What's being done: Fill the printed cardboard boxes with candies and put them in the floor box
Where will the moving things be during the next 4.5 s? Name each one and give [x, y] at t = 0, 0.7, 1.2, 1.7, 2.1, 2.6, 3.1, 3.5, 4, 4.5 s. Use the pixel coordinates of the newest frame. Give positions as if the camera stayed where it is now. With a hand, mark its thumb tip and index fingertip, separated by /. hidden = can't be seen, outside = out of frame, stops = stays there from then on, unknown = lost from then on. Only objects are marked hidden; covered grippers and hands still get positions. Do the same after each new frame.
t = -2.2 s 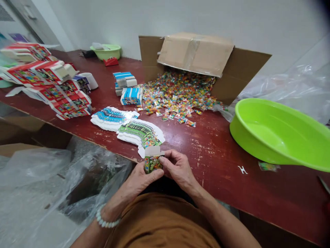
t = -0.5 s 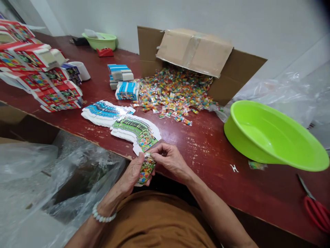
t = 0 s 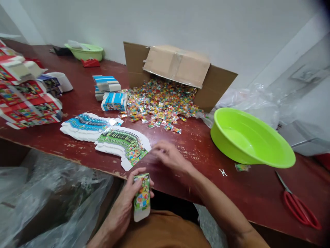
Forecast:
green printed candy box: [142, 196] [117, 191] [135, 189] [136, 194] [132, 199] [130, 200] hidden hidden hidden hidden
green printed candy box: [136, 156] [136, 156] [136, 156] [136, 156] [136, 156] [136, 156] [136, 156] [136, 156] [132, 161] [132, 183]
orange wrapped candy: [176, 130] [165, 141] [146, 180] hidden hidden hidden hidden hidden hidden hidden
left hand: [143, 177]/[145, 170] [126, 190]/[128, 183] [142, 196]/[145, 180] [138, 174]/[147, 175] [131, 170]/[143, 166] [131, 172]/[146, 170] unknown
right hand: [156, 149]/[155, 150] [169, 140]/[167, 138] [153, 170]/[150, 176] [144, 176]/[143, 165] [136, 183]/[136, 183] [133, 185]/[135, 187] [144, 154]/[150, 146] [144, 155]/[150, 152] [144, 157]/[149, 151] [138, 161]/[138, 164]

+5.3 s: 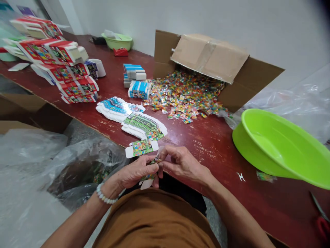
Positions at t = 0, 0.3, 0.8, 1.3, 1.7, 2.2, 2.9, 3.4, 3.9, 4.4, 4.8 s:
green printed candy box: [151, 170] [151, 167] [156, 161] [156, 169] [153, 169] [155, 165] [161, 173] [136, 195] [147, 170] [146, 172] [146, 173]
blue and orange wrapped candy: hidden hidden hidden hidden [188, 119] [188, 119] [188, 119] [186, 122] [154, 154] hidden hidden
left hand: [161, 169]/[163, 173] [167, 168]/[163, 169] [158, 159]/[148, 144] [159, 156]/[155, 152] [153, 149]/[161, 157] [153, 150]/[160, 147] [164, 160]/[164, 158] [135, 199]/[137, 193] [156, 173]/[156, 161] [151, 155]/[155, 159] [146, 150]/[158, 153]
right hand: [160, 162]/[161, 164] [156, 158]/[159, 153] [160, 151]/[163, 142] [159, 153]/[161, 150] [157, 153]/[159, 156] [157, 152]/[160, 155] [172, 139]/[171, 141] [189, 121]/[190, 122] [157, 152]/[157, 154] [150, 160]/[150, 156] [151, 160]/[150, 163]

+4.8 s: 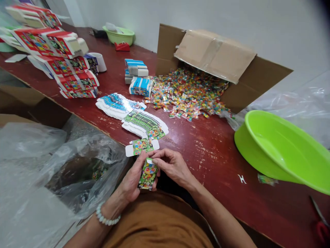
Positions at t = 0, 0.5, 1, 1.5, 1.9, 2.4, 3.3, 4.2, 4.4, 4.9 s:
green printed candy box: [148, 174] [147, 177] [95, 164] hidden hidden hidden hidden hidden hidden hidden
green printed candy box: [142, 146] [142, 146] [142, 147] [149, 156] [149, 165] [148, 177] [147, 165] [147, 170] [146, 171] [152, 177]
left hand: [148, 149]/[160, 153] [149, 151]/[162, 153] [109, 153]/[100, 145] [139, 165]/[136, 154] [155, 181]/[158, 180] [163, 189]/[161, 186] [151, 163]/[144, 151] [145, 150]/[156, 168] [146, 151]/[159, 164] [152, 166]/[155, 165]
right hand: [153, 161]/[151, 163] [152, 163]/[149, 169] [152, 148]/[149, 142] [158, 145]/[157, 143] [149, 162]/[152, 148] [153, 172]/[157, 172] [152, 155]/[154, 150] [150, 154]/[153, 155] [150, 155]/[153, 156] [176, 120]/[177, 112]

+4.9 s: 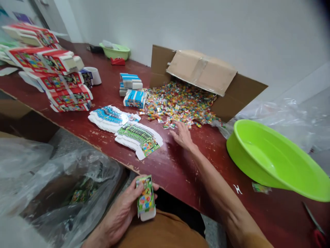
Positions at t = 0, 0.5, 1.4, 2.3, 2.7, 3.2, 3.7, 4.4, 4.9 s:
green printed candy box: [146, 196] [122, 216] [146, 183] [142, 191] [126, 186] hidden hidden hidden hidden
green printed candy box: [150, 147] [150, 147] [150, 147] [150, 147] [150, 147] [150, 147] [147, 153] [144, 185] [144, 185]
left hand: [146, 184]/[150, 182] [118, 223]/[124, 208] [148, 165]/[157, 168] [142, 163]/[155, 164] [126, 169]/[131, 161] [139, 161]/[134, 151] [141, 164]/[134, 155] [141, 198]/[155, 181] [153, 186]/[154, 186]
right hand: [170, 132]/[171, 124] [174, 141]/[172, 140] [163, 158]/[159, 158] [146, 174]/[149, 178] [142, 174]/[141, 165] [152, 147]/[161, 136] [158, 146]/[157, 141] [150, 174]/[154, 148] [150, 177]/[154, 154]

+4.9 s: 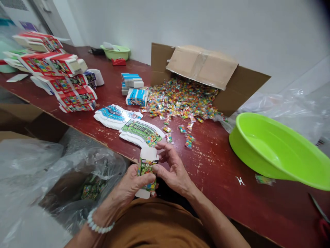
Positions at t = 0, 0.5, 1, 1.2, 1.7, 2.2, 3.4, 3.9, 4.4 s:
green printed candy box: [147, 174] [152, 167] [151, 179] [149, 179] [147, 177] [148, 175] [146, 178] [140, 164] [138, 202]
left hand: [156, 174]/[157, 175] [157, 169]/[145, 152] [154, 165]/[147, 159] [150, 160]/[154, 162] [146, 155]/[156, 155] [146, 155]/[153, 153] [147, 157]/[156, 156] [140, 154]/[140, 150] [140, 204]/[143, 194]
right hand: [152, 166]/[155, 146] [156, 159]/[161, 151] [153, 164]/[156, 160] [153, 164]/[155, 164] [150, 164]/[155, 155] [150, 163]/[153, 162] [148, 165]/[151, 168] [140, 177]/[146, 152] [169, 138]/[172, 137]

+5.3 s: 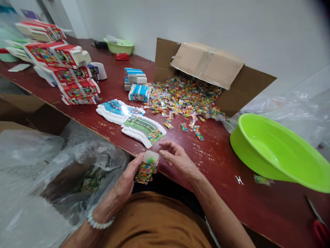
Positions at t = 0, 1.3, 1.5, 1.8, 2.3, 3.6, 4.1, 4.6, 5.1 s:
green printed candy box: [146, 171] [148, 174] [147, 175] [144, 178] hidden hidden hidden hidden hidden
green printed candy box: [155, 136] [155, 136] [155, 136] [155, 136] [155, 136] [149, 166] [154, 171] [151, 173] [150, 171]
left hand: [146, 154]/[153, 157] [145, 151]/[156, 154] [143, 151]/[158, 155] [151, 159]/[156, 155] [98, 161]/[96, 153] [162, 165]/[160, 167] [157, 164]/[151, 156] [153, 157]/[154, 157] [148, 153]/[158, 168]
right hand: [159, 151]/[160, 147] [149, 162]/[151, 162] [150, 162]/[153, 165] [148, 172]/[147, 170] [157, 136]/[165, 127] [155, 157]/[153, 155] [157, 156]/[159, 156] [157, 158]/[157, 159] [153, 155]/[153, 156]

